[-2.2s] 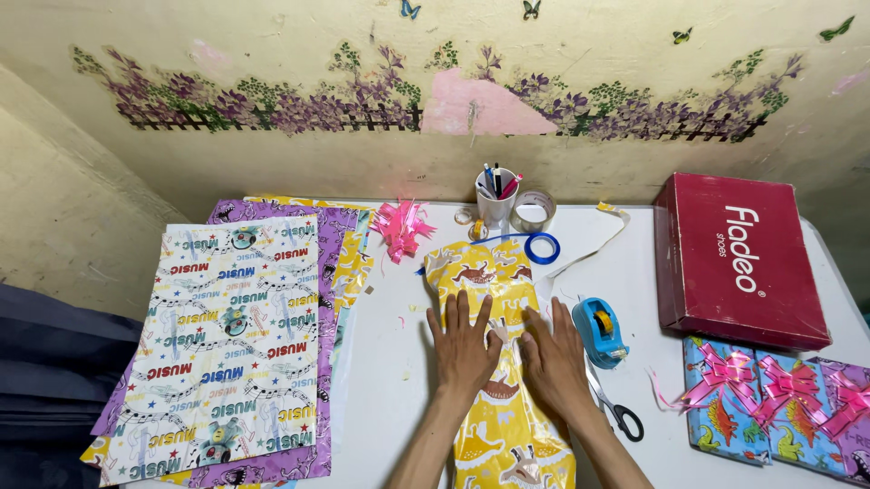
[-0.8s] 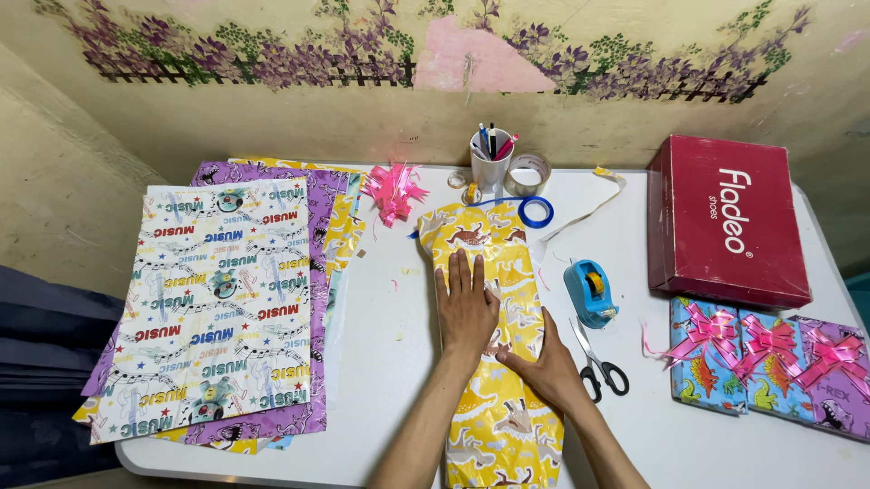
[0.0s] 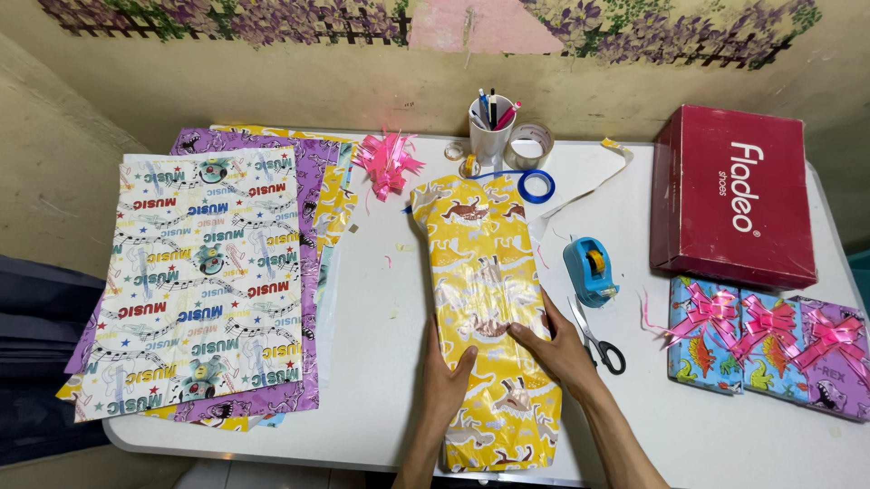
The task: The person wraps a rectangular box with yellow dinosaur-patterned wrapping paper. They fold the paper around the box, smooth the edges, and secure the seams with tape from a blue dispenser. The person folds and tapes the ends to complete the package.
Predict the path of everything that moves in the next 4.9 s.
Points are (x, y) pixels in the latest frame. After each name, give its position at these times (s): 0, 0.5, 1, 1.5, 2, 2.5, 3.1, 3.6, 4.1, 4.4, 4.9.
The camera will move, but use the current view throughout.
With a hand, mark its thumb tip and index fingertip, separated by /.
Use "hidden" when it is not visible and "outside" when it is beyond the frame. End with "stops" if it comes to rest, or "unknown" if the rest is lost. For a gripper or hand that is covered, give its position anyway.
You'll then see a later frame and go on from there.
box wrapped in yellow dinosaur paper: (488, 315) (491, 310) (493, 312) (494, 313) (497, 315) (520, 313) stops
left hand: (475, 348)/(441, 311) (484, 362)/(434, 324) (452, 380)/(426, 354) (506, 297)/(495, 261) (509, 299)/(500, 262) (537, 302)/(528, 263) stops
right hand: (508, 332)/(534, 284) (503, 342)/(543, 286) (507, 344)/(544, 287) (510, 343)/(548, 287) (554, 310)/(558, 290) (609, 277)/(604, 279) (623, 285)/(609, 292) (603, 298)/(597, 307) (594, 301)/(596, 307) (604, 307)/(606, 318) (609, 322)/(626, 345)

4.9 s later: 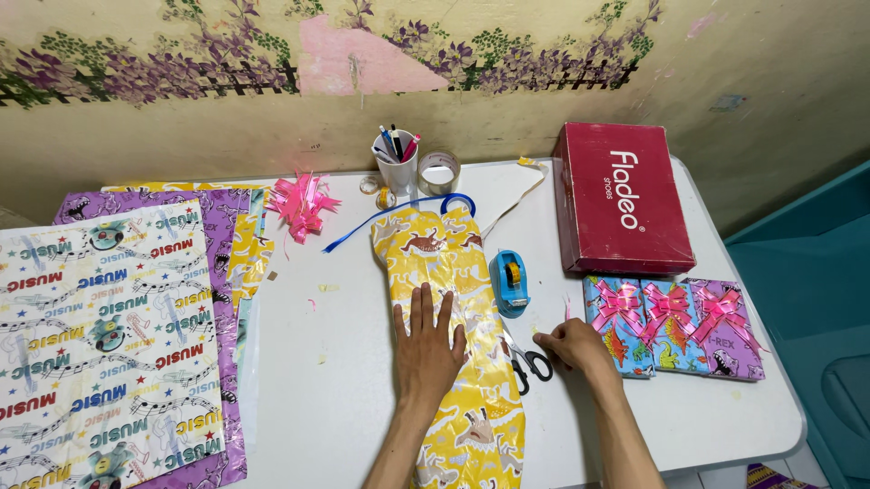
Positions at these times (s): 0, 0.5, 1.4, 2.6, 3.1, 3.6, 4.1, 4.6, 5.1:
piece of clear tape: hidden hidden (524, 301) (517, 317) (477, 326) (470, 326) (469, 333) stops
left hand: (460, 328)/(445, 291) (460, 327)/(444, 292) (460, 328)/(444, 292) (458, 330)/(444, 294) (465, 312)/(467, 313) (467, 319)/(463, 316) (465, 321)/(460, 320) (464, 321)/(459, 320) (461, 320)/(455, 309)
right hand: (536, 337)/(555, 356) (517, 289)/(517, 294) (532, 297)/(526, 312) (524, 312)/(519, 323) (489, 339)/(483, 337) (474, 340)/(471, 337) (470, 340)/(486, 345) (469, 338)/(492, 351) (465, 346)/(486, 361)

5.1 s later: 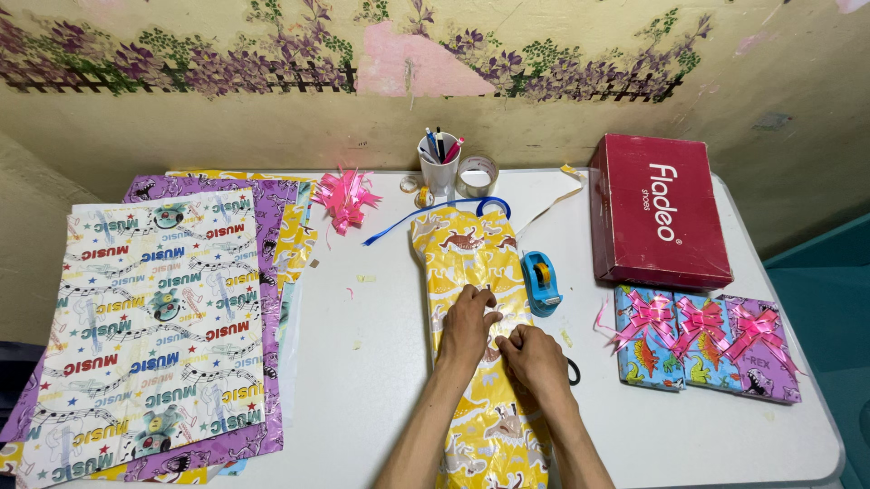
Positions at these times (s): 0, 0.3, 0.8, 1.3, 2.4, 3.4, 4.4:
box wrapped in yellow dinosaur paper: (483, 341) (485, 342) (484, 342) (481, 342) (462, 338) stops
left hand: (496, 315)/(492, 304) (475, 318)/(485, 293) (488, 326)/(471, 293) (486, 322)/(469, 291) (428, 281)/(399, 257) (427, 262)/(418, 258) (467, 210)/(459, 213)
right hand: (499, 341)/(519, 357) (511, 342)/(542, 343) (496, 322)/(530, 298) (503, 354)/(541, 311) (489, 294)/(507, 280) (477, 273)/(488, 253) (480, 268)/(480, 265)

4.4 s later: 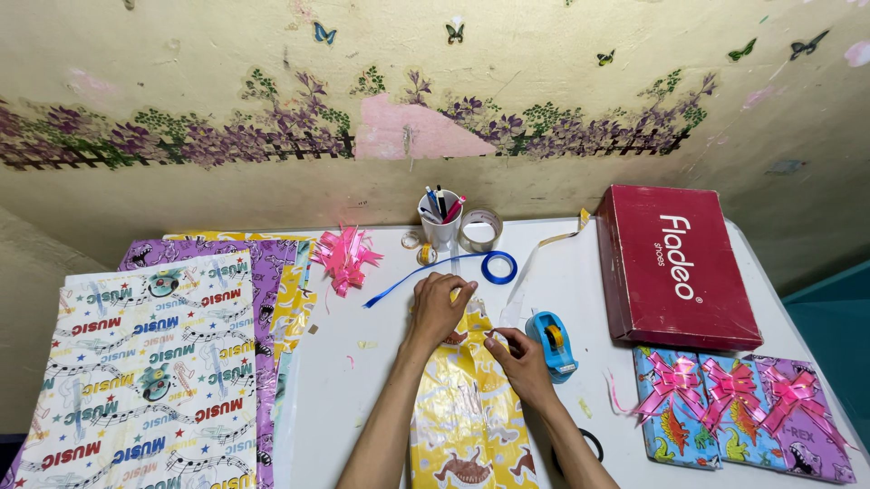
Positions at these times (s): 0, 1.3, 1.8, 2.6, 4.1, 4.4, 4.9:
box wrapped in yellow dinosaur paper: (468, 428) (468, 431) (469, 436) (433, 387) stops
left hand: (473, 283)/(465, 284) (441, 323)/(434, 333) outside/(408, 461) outside outside outside outside
right hand: (489, 342)/(488, 336) (492, 343)/(493, 335) (507, 477)/(522, 440) (526, 466)/(519, 452) outside outside outside/(488, 487)

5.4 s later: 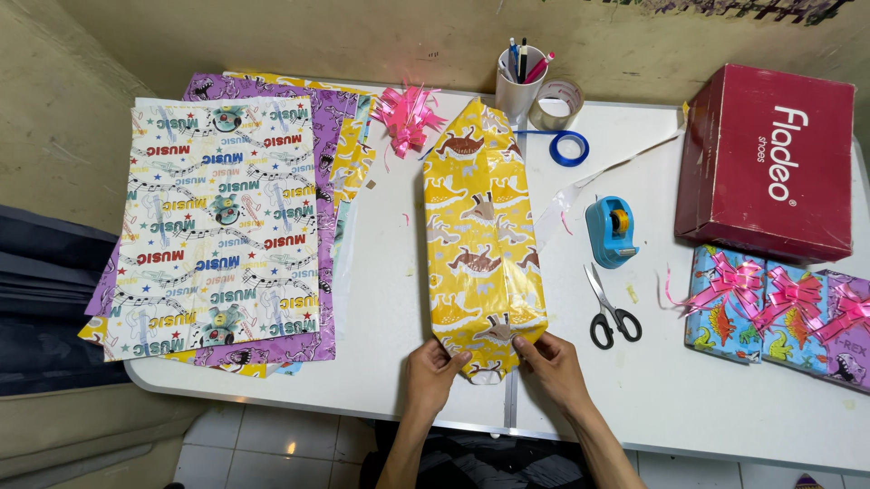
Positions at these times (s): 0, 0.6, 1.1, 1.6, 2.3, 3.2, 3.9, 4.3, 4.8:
left hand: (469, 352)/(464, 345) (465, 347)/(455, 346) (465, 341)/(454, 339) (466, 344)/(458, 342) (469, 343)/(481, 307) (467, 347)/(480, 312) (468, 345)/(426, 286) (466, 334)/(435, 286) (456, 336)/(435, 291)
right hand: (516, 341)/(510, 345) (516, 344)/(521, 346) (521, 345)/(550, 337) (507, 339)/(495, 314) (501, 343)/(503, 309) (509, 340)/(519, 309) (509, 338)/(545, 289) (514, 329)/(534, 283) (520, 331)/(543, 278)

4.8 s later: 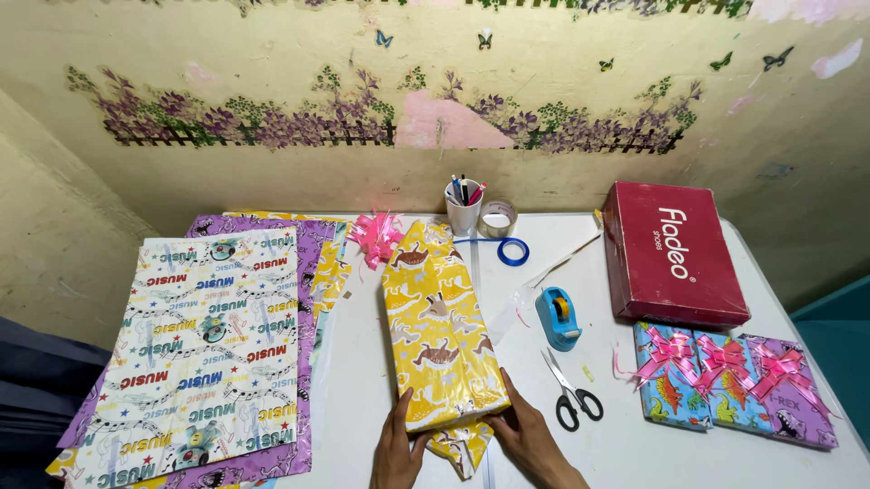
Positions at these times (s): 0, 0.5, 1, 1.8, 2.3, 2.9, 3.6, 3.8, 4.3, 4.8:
box wrapped in yellow dinosaur paper: (439, 338) (398, 353) (365, 365) (336, 334) (331, 336) (330, 334) (325, 327) (310, 326) (303, 327) (303, 330)
left hand: (430, 434)/(407, 388) (402, 462)/(376, 421) (389, 461)/(353, 429) (355, 421)/(318, 389) (356, 421)/(345, 384) (367, 408)/(350, 365) (362, 404)/(302, 382) (347, 405)/(285, 387) (335, 405)/(275, 393) (332, 412)/(275, 396)
right hand: (487, 420)/(501, 367) (473, 422)/(471, 371) (440, 422)/(435, 373) (406, 387)/(403, 335) (395, 388)/(380, 370) (395, 392)/(381, 365) (390, 386)/(385, 340) (376, 385)/(371, 337) (368, 379)/(372, 320) (369, 382)/(365, 326)

